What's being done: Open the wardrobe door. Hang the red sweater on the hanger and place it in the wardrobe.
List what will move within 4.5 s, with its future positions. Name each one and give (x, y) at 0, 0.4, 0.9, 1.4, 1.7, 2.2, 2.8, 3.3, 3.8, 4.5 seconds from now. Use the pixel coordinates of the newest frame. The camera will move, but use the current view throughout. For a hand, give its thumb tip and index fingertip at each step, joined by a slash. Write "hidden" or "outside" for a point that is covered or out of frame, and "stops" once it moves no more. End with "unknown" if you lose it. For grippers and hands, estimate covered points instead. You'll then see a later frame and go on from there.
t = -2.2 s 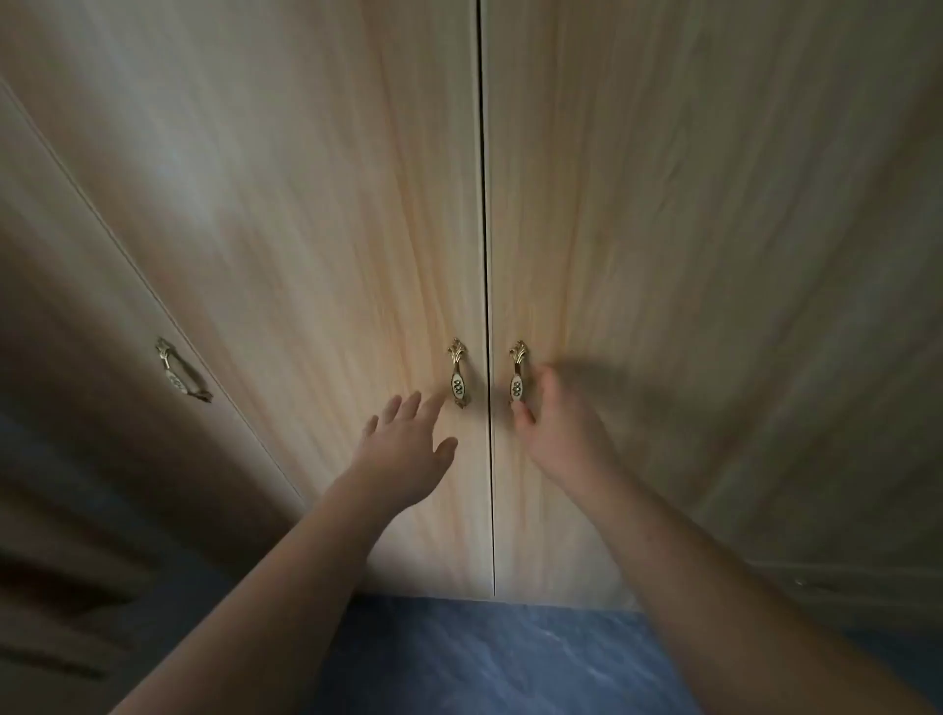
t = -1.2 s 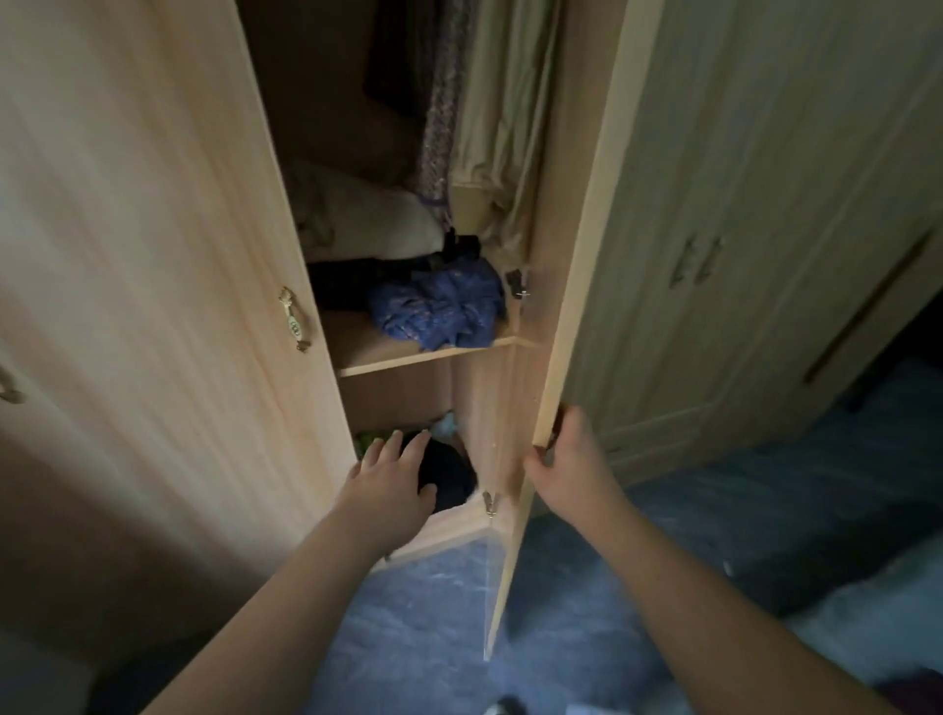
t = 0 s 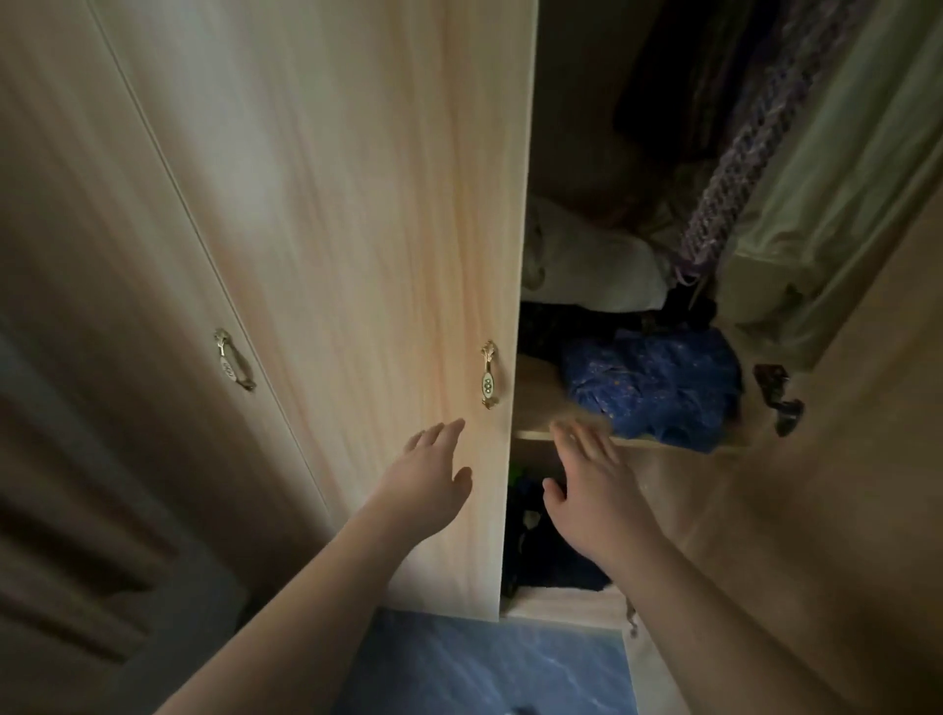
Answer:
light wooden wardrobe door: (368, 280) (379, 253) (355, 279) outside outside outside hidden hidden hidden hidden
left hand: (468, 463)/(460, 415) (500, 386)/(500, 377) (450, 467)/(454, 465) (117, 683)/(122, 616) (36, 704)/(24, 601) outside unknown
right hand: (545, 474)/(557, 413) (529, 382)/(533, 339) (452, 445)/(459, 421) (20, 712)/(56, 593) outside outside unknown

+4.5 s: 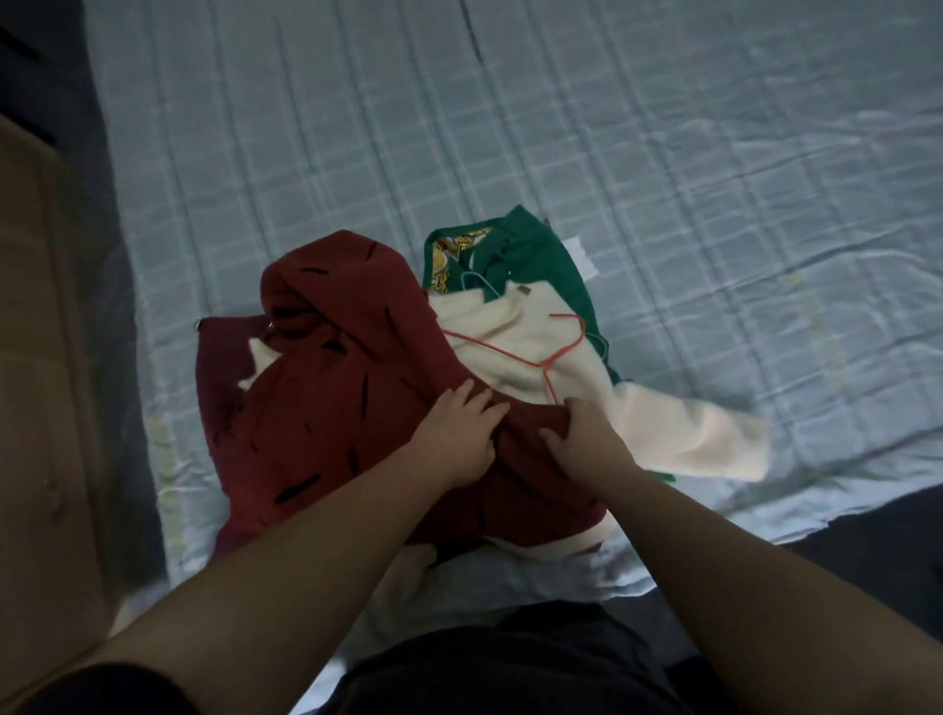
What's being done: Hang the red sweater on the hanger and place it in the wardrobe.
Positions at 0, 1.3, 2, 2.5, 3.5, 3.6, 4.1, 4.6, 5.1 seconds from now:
red sweater with black dashes: (376, 413) (518, 614) (612, 443) (618, 469) (658, 555) (674, 571) (706, 681) hidden hidden
red wire hanger: (541, 364) outside (829, 356) (811, 415) (750, 404) (761, 386) (739, 90) hidden hidden
left hand: (488, 439)/(503, 396) (396, 290)/(411, 187) (715, 456)/(725, 428) (656, 416)/(646, 405) (646, 461)/(675, 394) (703, 463)/(686, 411) (592, 281)/(491, 302) unknown
right hand: (538, 432)/(562, 414) (836, 277)/(873, 322) (894, 467)/(919, 480) (845, 495)/(858, 510) (857, 492)/(826, 471) (868, 477)/(831, 449) outside unknown

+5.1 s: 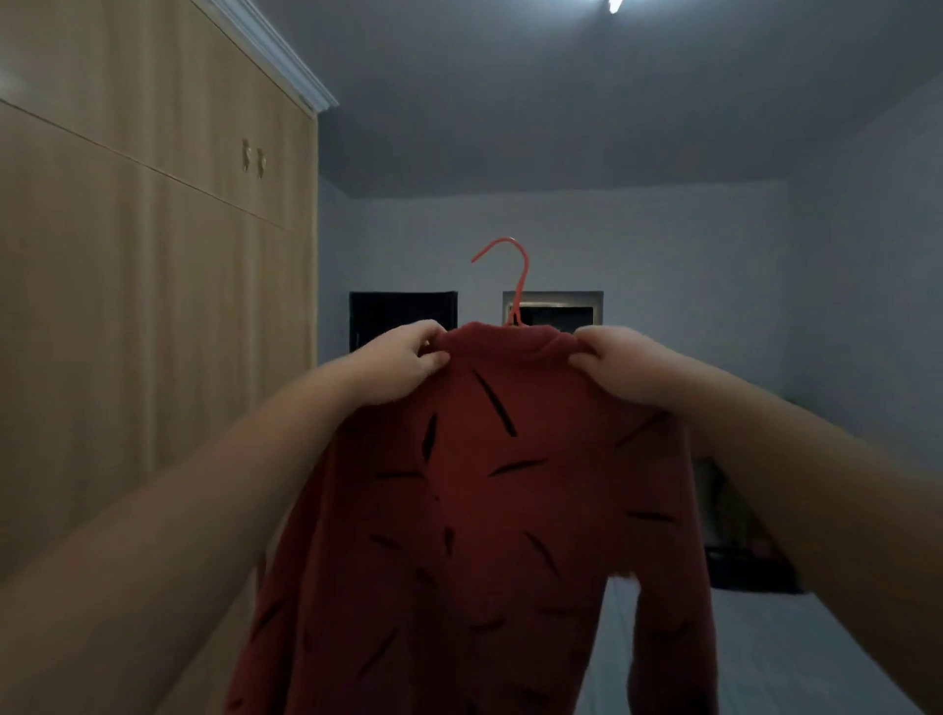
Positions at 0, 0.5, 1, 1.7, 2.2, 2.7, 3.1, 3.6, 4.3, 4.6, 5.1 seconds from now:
red sweater with black dashes: (486, 523) (512, 594) (559, 633) (546, 700) outside (586, 700) outside (579, 687) (561, 654) (557, 662) outside
red wire hanger: (516, 310) (522, 356) (589, 420) (535, 455) (575, 487) (605, 459) (616, 480) (589, 468) (556, 420) (553, 428) (475, 500)
left hand: (449, 353)/(450, 355) (459, 424)/(451, 431) (480, 456)/(472, 466) (516, 483)/(519, 492) (544, 507)/(541, 518) (502, 507)/(503, 561) (507, 527)/(520, 537) (530, 515)/(516, 500) (492, 447)/(472, 466) (477, 469)/(452, 484) (372, 590)/(370, 586)
right hand: (571, 359)/(579, 364) (564, 387)/(580, 393) (629, 463)/(633, 463) (676, 521)/(667, 524) (590, 545)/(607, 552) (640, 496)/(646, 506) (653, 521)/(655, 529) (628, 507)/(629, 517) (655, 480)/(662, 497) (655, 477)/(648, 480) (573, 546)/(572, 543)

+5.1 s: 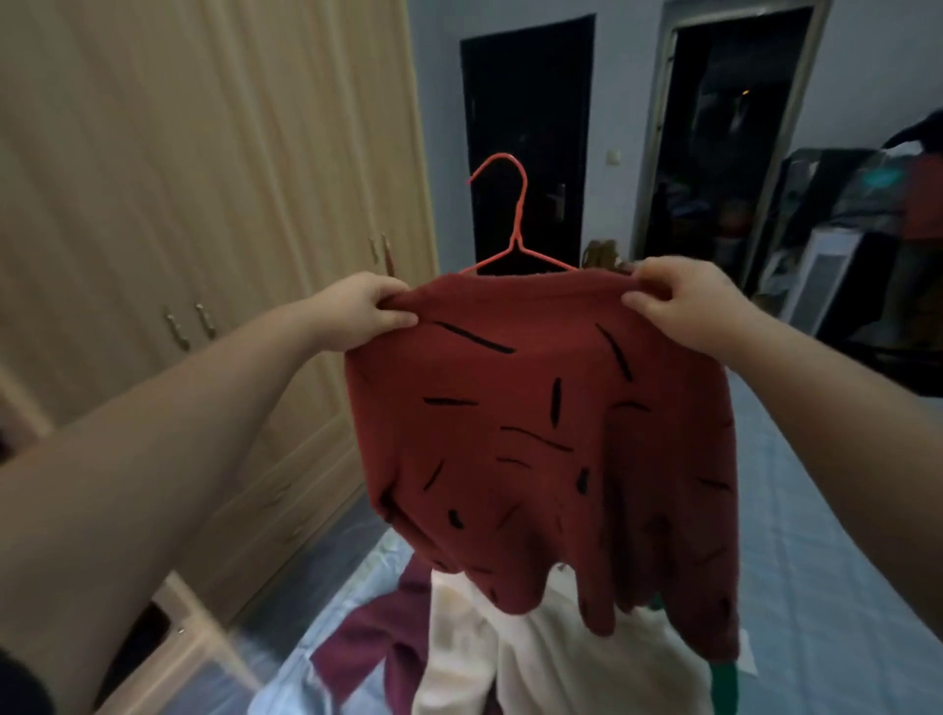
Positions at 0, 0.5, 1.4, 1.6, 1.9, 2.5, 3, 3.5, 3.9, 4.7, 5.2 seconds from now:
red sweater with black dashes: (545, 435) (307, 445) outside outside outside outside outside outside outside outside outside
red wire hanger: (516, 243) (212, 231) outside outside outside outside outside outside outside outside outside
left hand: (414, 319)/(415, 317) (102, 292)/(115, 278) outside outside outside outside outside outside outside outside outside
right hand: (624, 296)/(626, 294) (459, 328)/(448, 328) outside outside outside outside outside outside outside outside outside

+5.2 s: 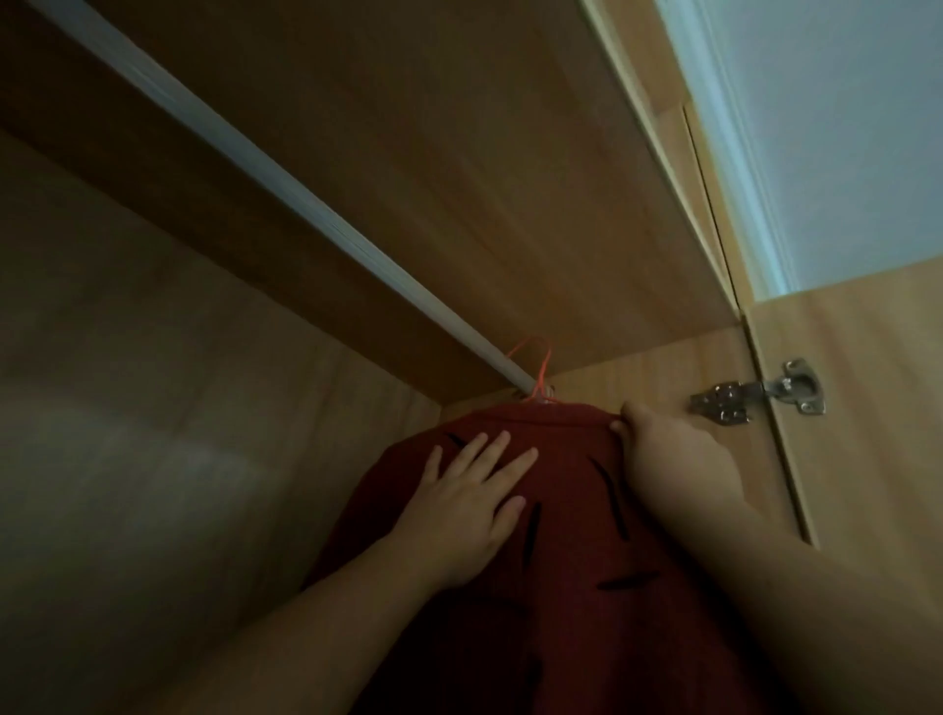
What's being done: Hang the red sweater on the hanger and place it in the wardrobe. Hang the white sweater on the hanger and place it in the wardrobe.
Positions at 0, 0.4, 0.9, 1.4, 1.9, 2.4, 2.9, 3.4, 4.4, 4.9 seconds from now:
red sweater with black dashes: (545, 575) (523, 603) outside stops
red wire hanger: (541, 386) (499, 415) (598, 427) hidden hidden hidden hidden hidden hidden hidden
left hand: (520, 493)/(535, 444) (530, 508)/(524, 454) outside/(801, 704) unknown
right hand: (619, 414)/(630, 432) (575, 443)/(587, 450) outside unknown

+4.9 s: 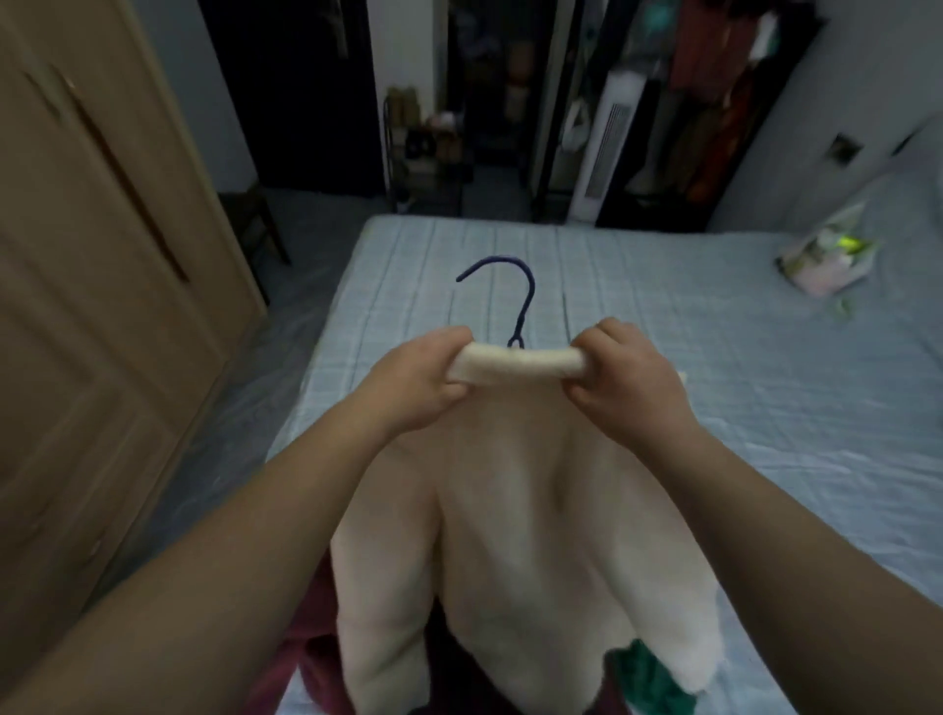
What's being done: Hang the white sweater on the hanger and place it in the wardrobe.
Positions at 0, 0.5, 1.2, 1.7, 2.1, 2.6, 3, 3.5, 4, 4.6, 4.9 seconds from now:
white fleece sweater: (516, 516) outside hidden hidden hidden hidden hidden hidden hidden hidden hidden
purple wire hanger: (517, 333) outside hidden hidden hidden hidden hidden hidden hidden hidden hidden
left hand: (467, 386)/(466, 367) (660, 156)/(684, 100) unknown
right hand: (571, 382)/(579, 363) (878, 193)/(927, 136) unknown

